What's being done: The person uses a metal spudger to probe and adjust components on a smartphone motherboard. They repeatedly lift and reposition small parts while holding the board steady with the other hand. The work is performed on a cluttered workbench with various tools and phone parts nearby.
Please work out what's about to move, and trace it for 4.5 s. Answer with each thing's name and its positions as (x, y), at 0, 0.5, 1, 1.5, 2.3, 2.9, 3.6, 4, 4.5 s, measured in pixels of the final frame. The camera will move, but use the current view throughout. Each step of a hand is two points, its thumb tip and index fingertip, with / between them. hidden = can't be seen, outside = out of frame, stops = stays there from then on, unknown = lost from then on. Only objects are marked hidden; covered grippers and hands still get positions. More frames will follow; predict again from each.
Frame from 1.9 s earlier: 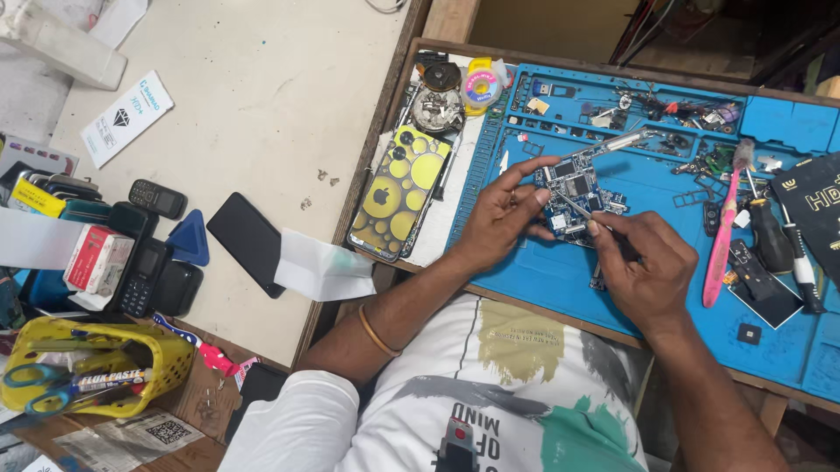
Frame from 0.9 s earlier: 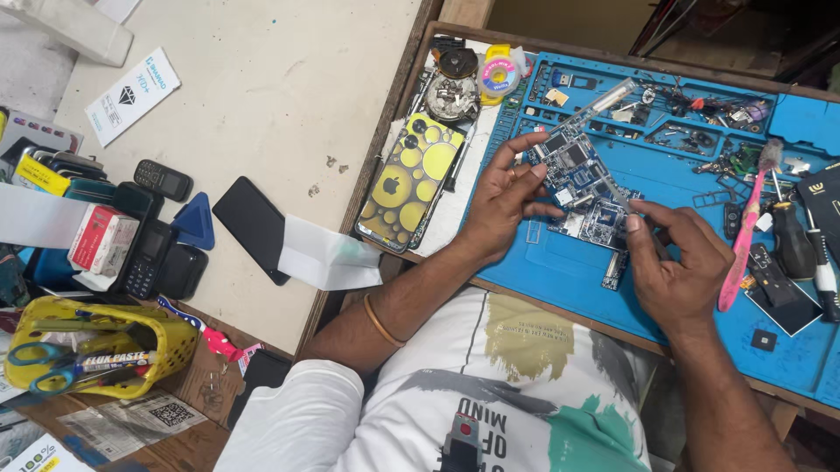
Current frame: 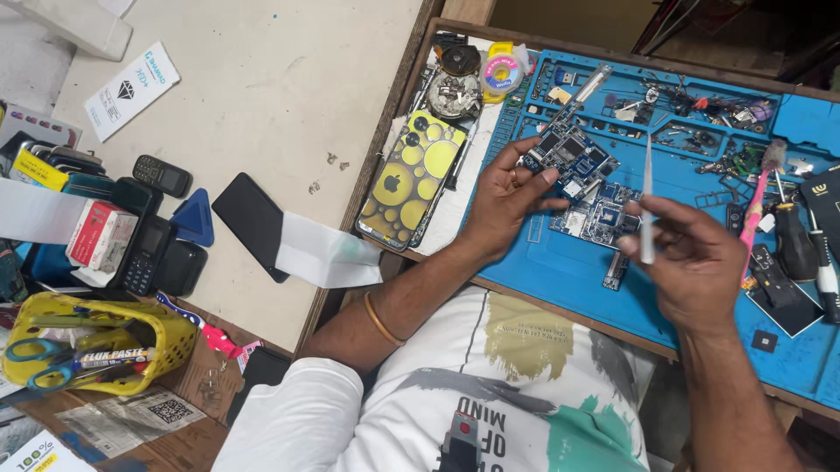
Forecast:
blue smartphone motherboard with long arm: (572, 155) (583, 168) (584, 166) (581, 162) (575, 156) (575, 156) (577, 161) (580, 163) (583, 165)
metal tweezers-like spudger: (647, 203) (654, 209) (627, 208) (608, 206) (597, 197) (600, 204) (610, 210) stops
right hand: (628, 248)/(649, 204) (676, 216)/(661, 213) (641, 222)/(647, 214) (621, 226)/(627, 219) (608, 227)/(612, 218) (613, 223)/(616, 212) (624, 221)/(617, 198) (608, 224)/(611, 213) (608, 225)/(621, 212)

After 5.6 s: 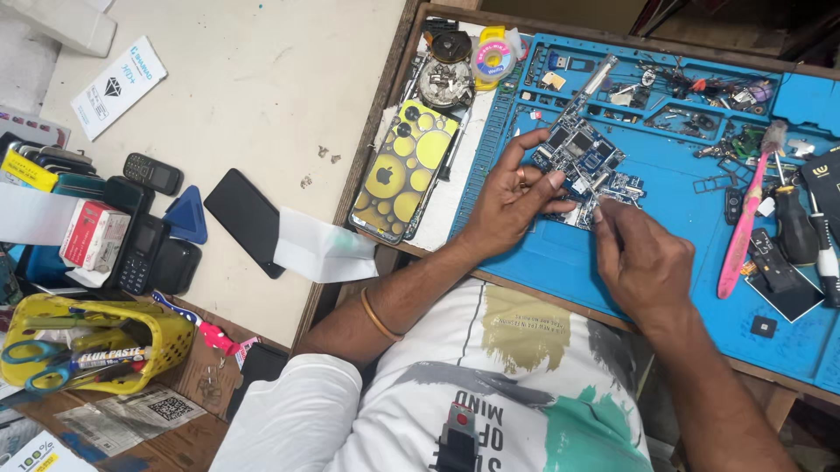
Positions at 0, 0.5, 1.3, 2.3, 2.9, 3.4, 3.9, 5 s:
blue smartphone motherboard with long arm: (577, 151) (580, 155) (577, 151) (579, 177) (572, 182) (588, 173) (589, 171) (579, 180)
metal tweezers-like spudger: (591, 190) (606, 190) (603, 192) (608, 178) (602, 188) (614, 178) (621, 180) (610, 188)
left hand: (555, 178)/(549, 131) (556, 180)/(555, 134) (549, 172)/(546, 131) (560, 184)/(557, 149) (563, 190)/(560, 165) (557, 180)/(577, 160) (570, 195)/(555, 130) (554, 169)/(565, 146)
right hand: (599, 214)/(604, 206) (614, 218)/(615, 204) (605, 212)/(611, 202) (624, 210)/(602, 215) (598, 217)/(588, 224) (620, 208)/(603, 219) (616, 208)/(604, 214) (607, 212)/(594, 221)

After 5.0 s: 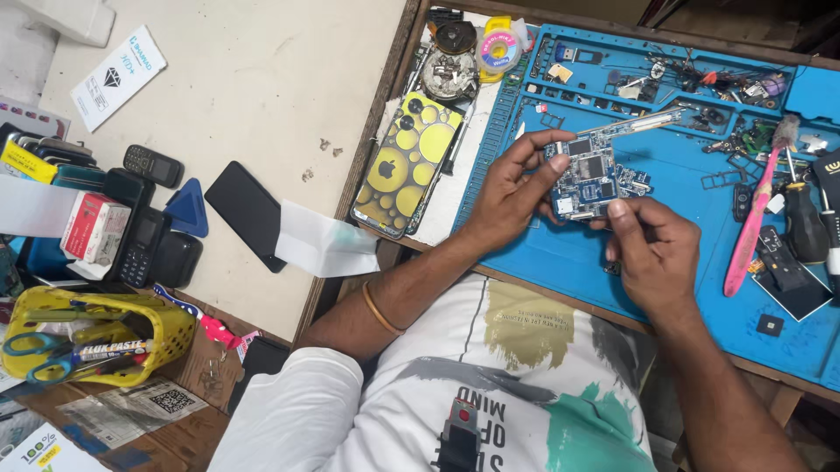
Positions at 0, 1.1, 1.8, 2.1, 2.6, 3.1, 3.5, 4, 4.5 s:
blue smartphone motherboard with long arm: (585, 173) (593, 169) (604, 166) (598, 168) (637, 152) (686, 137) (641, 157) (656, 152) (648, 146)
metal tweezers-like spudger: (617, 181) (634, 168) (654, 169) (647, 183) (690, 167) (725, 144) (680, 158) (696, 155) (687, 151)
left hand: (559, 161)/(571, 138) (574, 189)/(578, 133) (568, 181)/(575, 116) (576, 188)/(581, 124) (554, 173)/(567, 126) (525, 135)/(532, 116) (518, 134)/(530, 117) (541, 167)/(542, 150) (543, 162)/(533, 157)
right hand: (614, 206)/(600, 214) (626, 201)/(616, 207) (635, 196)/(640, 204) (627, 203)/(635, 206) (667, 193)/(669, 203) (711, 178)/(687, 200) (677, 188)/(660, 207) (685, 188)/(667, 204) (680, 185)/(661, 191)

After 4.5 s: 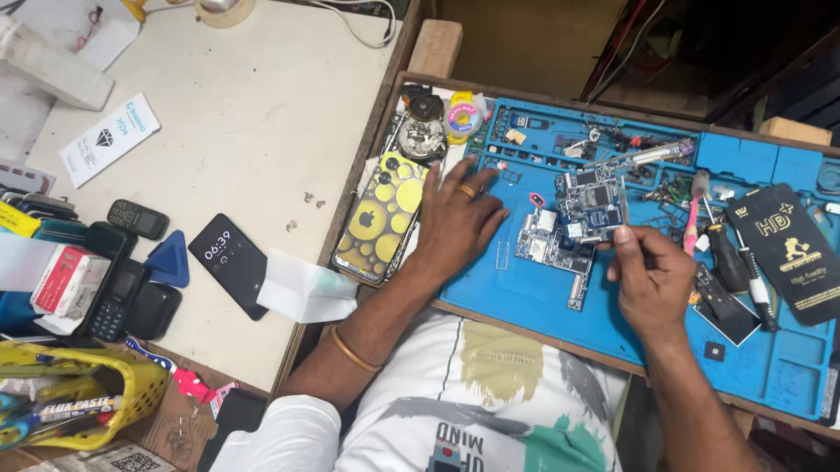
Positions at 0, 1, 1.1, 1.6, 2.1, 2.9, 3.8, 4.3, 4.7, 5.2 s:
blue smartphone motherboard with long arm: (592, 199) (573, 218) (568, 221) (554, 227) (548, 231) (543, 243) (520, 234) (527, 237) stops
metal tweezers-like spudger: (623, 203) (600, 214) (596, 218) (586, 226) (581, 229) (568, 239) (572, 239) (554, 238) stops
left hand: (504, 215)/(496, 210) (513, 218)/(500, 209) (509, 209)/(506, 198) (527, 238)/(525, 208) (524, 240)/(518, 226) (522, 232)/(512, 214) (513, 212)/(515, 192) (519, 221)/(521, 197) (520, 225)/(524, 200) (520, 229)/(528, 205)
right hand: (621, 232)/(608, 238) (607, 243)/(596, 256) (603, 247)/(593, 259) (589, 253)/(582, 259) (582, 255)/(577, 263) (578, 263)/(568, 276) (577, 255)/(577, 221) (571, 258)/(562, 233) (572, 260)/(561, 234) (578, 254)/(567, 233)

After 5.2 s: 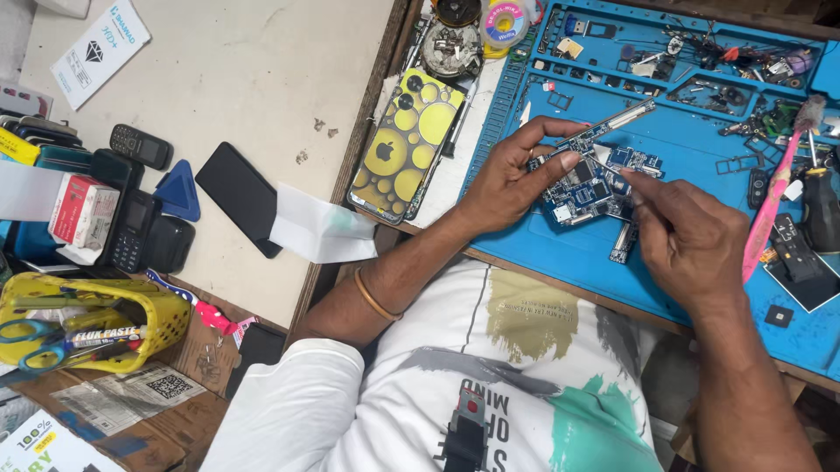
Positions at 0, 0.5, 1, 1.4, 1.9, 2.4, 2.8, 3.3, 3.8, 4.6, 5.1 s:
metal tweezers-like spudger: (610, 168) (612, 168) (612, 166) (605, 161) (604, 160) (605, 162) (608, 166) (614, 165) (609, 160) (603, 159) (596, 156)
left hand: (571, 163)/(584, 133) (572, 164)/(587, 137) (572, 157)/(584, 116) (575, 158)/(585, 109) (574, 166)/(588, 116) (571, 166)/(583, 119) (572, 166)/(587, 119) (574, 165)/(588, 116) (573, 167)/(581, 115) (574, 161)/(582, 114) (572, 159)/(575, 110)
right hand: (638, 196)/(630, 170) (644, 202)/(632, 173) (641, 198)/(632, 170) (632, 202)/(623, 173) (630, 206)/(617, 167) (632, 202)/(620, 168) (636, 202)/(627, 174) (640, 203)/(629, 174) (638, 204)/(625, 167) (632, 206)/(618, 167) (611, 201)/(604, 162)

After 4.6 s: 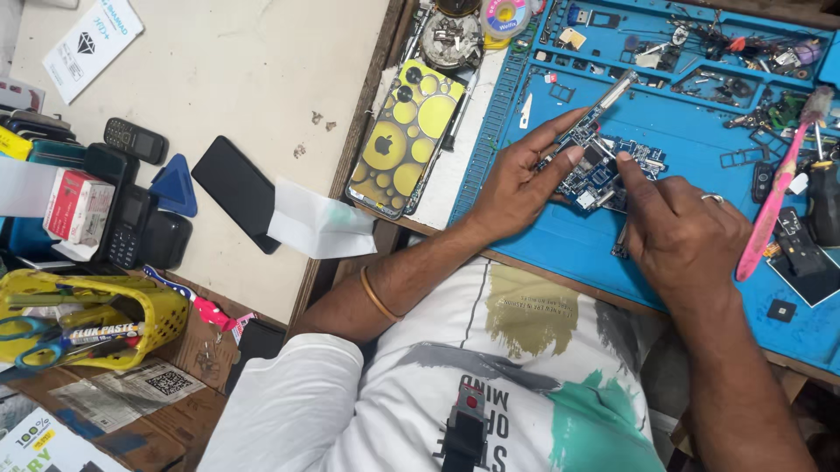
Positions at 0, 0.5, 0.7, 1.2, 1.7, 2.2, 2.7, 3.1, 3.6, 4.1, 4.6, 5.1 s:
blue smartphone motherboard with long arm: (584, 167) (579, 163) (584, 164) (584, 171) (575, 174) (567, 171) (576, 178) (566, 172) (577, 168) (579, 179) stops
metal tweezers-like spudger: (608, 153) (600, 150) (607, 152) (603, 151) (593, 158) (580, 161) (593, 162) (578, 160) (596, 155) (598, 161) (596, 170) (595, 175)
left hand: (578, 154)/(587, 107) (577, 153)/(580, 102) (580, 152)/(586, 104) (579, 147)/(589, 105) (577, 147)/(579, 124) (572, 144)/(566, 126) (577, 149)/(569, 134) (570, 141)/(554, 132) (560, 139)/(577, 121) (565, 146)/(584, 128) stops
right hand: (636, 201)/(623, 161) (615, 196)/(609, 156) (626, 199)/(620, 160) (630, 199)/(619, 154) (613, 202)/(604, 164) (593, 210)/(586, 168) (615, 199)/(606, 166) (600, 210)/(584, 167) (615, 198)/(607, 163) (627, 202)/(611, 167) (629, 210)/(610, 178) (631, 210)/(611, 180)

